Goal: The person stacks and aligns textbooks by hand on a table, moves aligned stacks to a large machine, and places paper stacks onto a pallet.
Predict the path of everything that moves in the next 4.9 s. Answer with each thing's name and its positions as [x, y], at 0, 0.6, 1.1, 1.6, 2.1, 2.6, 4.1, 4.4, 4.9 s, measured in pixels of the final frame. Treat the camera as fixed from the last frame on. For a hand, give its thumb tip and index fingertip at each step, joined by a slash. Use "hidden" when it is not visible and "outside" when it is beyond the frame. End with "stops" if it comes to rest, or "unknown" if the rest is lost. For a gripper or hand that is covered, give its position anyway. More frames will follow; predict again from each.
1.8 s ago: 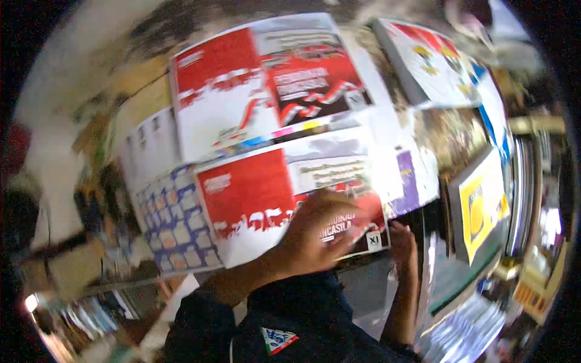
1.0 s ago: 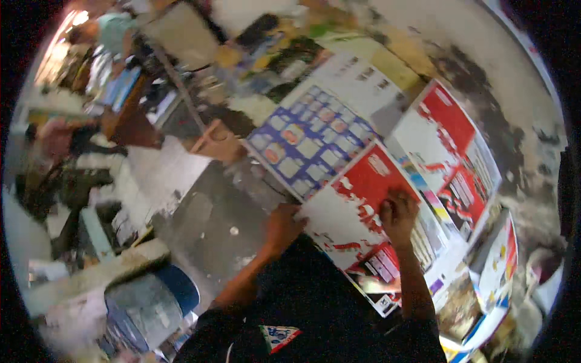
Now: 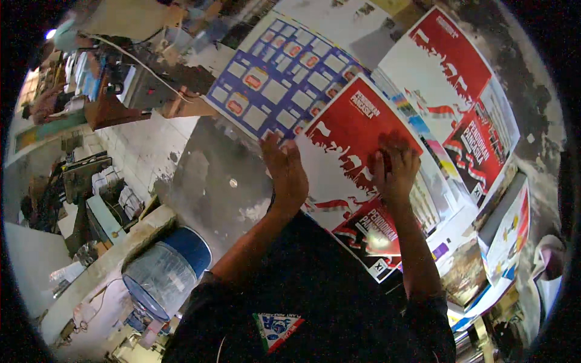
stack of red and white textbook covers: [372, 177] [347, 181] [354, 167] [359, 126] [375, 131] [366, 174] [357, 189] stops
left hand: [287, 142]/[283, 135] [251, 154]/[268, 135] [253, 146]/[272, 154] [314, 134]/[286, 121] [313, 153]/[300, 134] [276, 152]/[281, 145] [390, 141]/[398, 135] [392, 145]/[399, 137] [389, 147]/[394, 140]
right hand: [381, 152]/[387, 143] [282, 135]/[290, 131] [298, 179]/[313, 172] [306, 216]/[324, 186] [296, 194]/[317, 185] [384, 177]/[390, 163] [408, 161]/[411, 153] [412, 164]/[414, 156] [403, 170]/[410, 161]

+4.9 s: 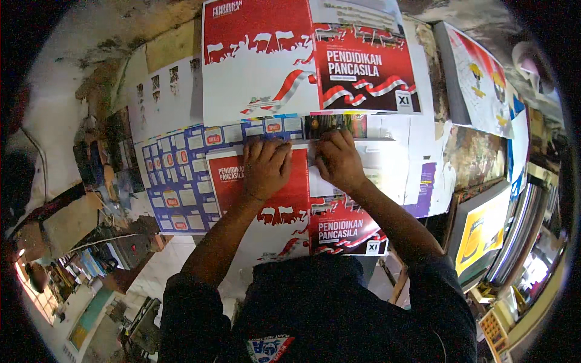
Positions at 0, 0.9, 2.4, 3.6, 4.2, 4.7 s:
left hand: [289, 154]/[287, 144] [293, 162]/[287, 152] [244, 134]/[211, 90] [286, 154]/[286, 144] [288, 161]/[286, 149] [293, 166]/[287, 155]
right hand: [319, 157]/[315, 146] [318, 156]/[324, 140] [387, 122]/[414, 81] [318, 150]/[315, 142] [317, 163]/[314, 153] [315, 160]/[314, 149]

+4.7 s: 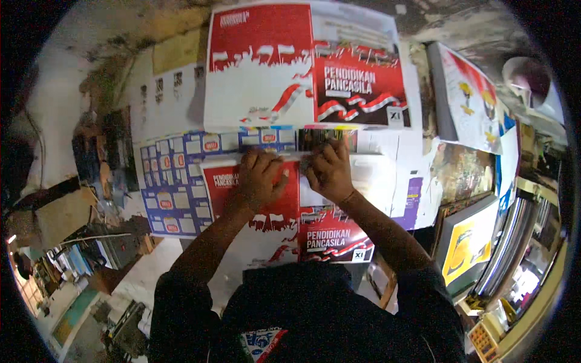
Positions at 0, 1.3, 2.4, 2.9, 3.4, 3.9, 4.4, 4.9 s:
stack of red and white textbook covers: [298, 211] [298, 220] [296, 211] [318, 210] [291, 216] [299, 233] [297, 214] [297, 212]
left hand: [286, 173]/[281, 162] [280, 176]/[278, 158] [286, 174]/[280, 160] [278, 174]/[265, 159] [215, 220]/[212, 210] [158, 81]/[136, 75] [278, 157]/[274, 142] [281, 160]/[280, 148]
right hand: [310, 168]/[308, 156] [333, 181]/[329, 170] [309, 170]/[311, 164] [313, 175]/[326, 153] [367, 222]/[362, 215] [452, 131]/[455, 111] [314, 155]/[311, 143] [316, 161]/[314, 148]

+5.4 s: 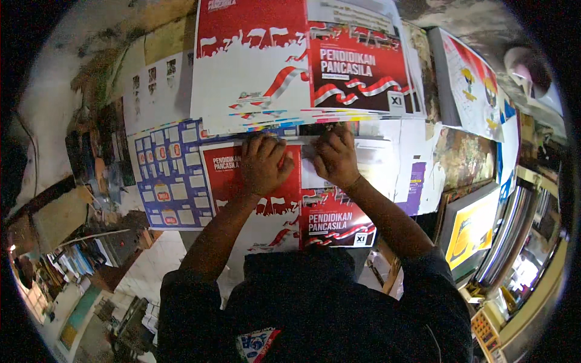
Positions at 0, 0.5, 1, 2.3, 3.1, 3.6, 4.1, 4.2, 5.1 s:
stack of red and white textbook covers: [300, 195] [321, 214] [310, 218] [300, 200] [301, 195] [301, 191] [301, 193] [302, 195] [300, 224]
left hand: [289, 155]/[284, 142] [205, 196]/[179, 183] [191, 107]/[135, 83] [276, 146]/[270, 121] [282, 140]/[279, 129] [283, 147]/[286, 134] [292, 151]/[287, 142] [289, 150]/[284, 142] [179, 87]/[153, 71]
right hand: [316, 155]/[314, 144] [338, 188]/[344, 176] [406, 83]/[440, 34] [315, 147]/[312, 121] [312, 139]/[310, 127] [316, 144]/[315, 136] [311, 151]/[314, 136] [311, 153]/[318, 135] [441, 100]/[439, 74]

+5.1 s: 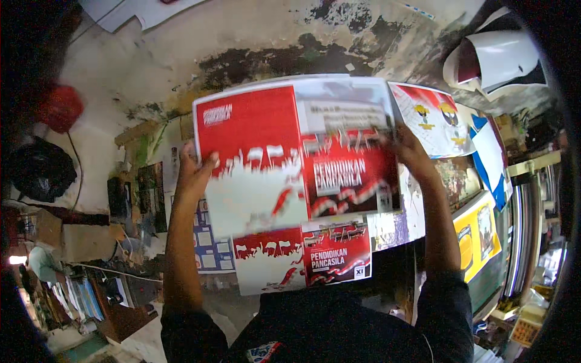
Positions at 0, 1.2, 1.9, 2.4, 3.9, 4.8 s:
stack of red and white textbook covers: [302, 254] [303, 239] [303, 236] [304, 232] hidden hidden
left hand: [218, 154]/[196, 143] [283, 197]/[280, 188] [292, 210]/[290, 203] [286, 210]/[277, 195] [245, 176]/[229, 146] [234, 126]/[243, 134]
right hand: [384, 138]/[384, 122] [308, 196]/[305, 184] [311, 210]/[309, 199] [316, 205]/[315, 192] [362, 166]/[380, 136] [368, 150]/[358, 157]

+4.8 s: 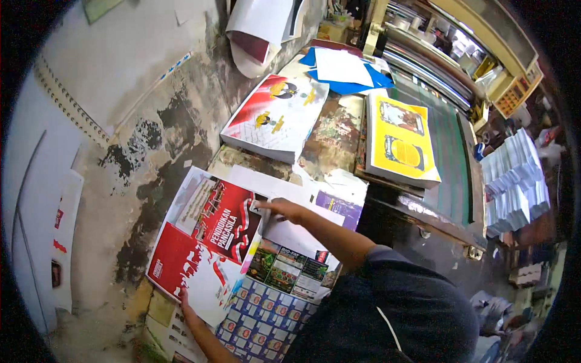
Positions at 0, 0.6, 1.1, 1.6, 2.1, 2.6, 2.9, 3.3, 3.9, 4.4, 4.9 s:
stack of red and white textbook covers: [207, 243] [266, 277] [275, 273] [342, 210] [412, 118] [402, 136] [401, 137] stops
left hand: [179, 291]/[190, 285] [215, 324]/[225, 310] [209, 302]/[219, 290] [258, 260]/[263, 248] [384, 158]/[366, 155] [383, 171]/[367, 168] [367, 180]/[359, 181] [313, 196]/[313, 201] [329, 162]/[328, 165] [346, 105]/[341, 81] [338, 92]/[340, 87]
right hand: [259, 204]/[261, 209] [325, 240]/[321, 236] [335, 253]/[333, 242] [399, 187]/[392, 177] [442, 87]/[429, 85] [424, 112]/[418, 113] [430, 114]/[425, 117] [461, 201]/[458, 203] [417, 243]/[419, 241] [410, 225]/[418, 224] [408, 227]/[414, 219]

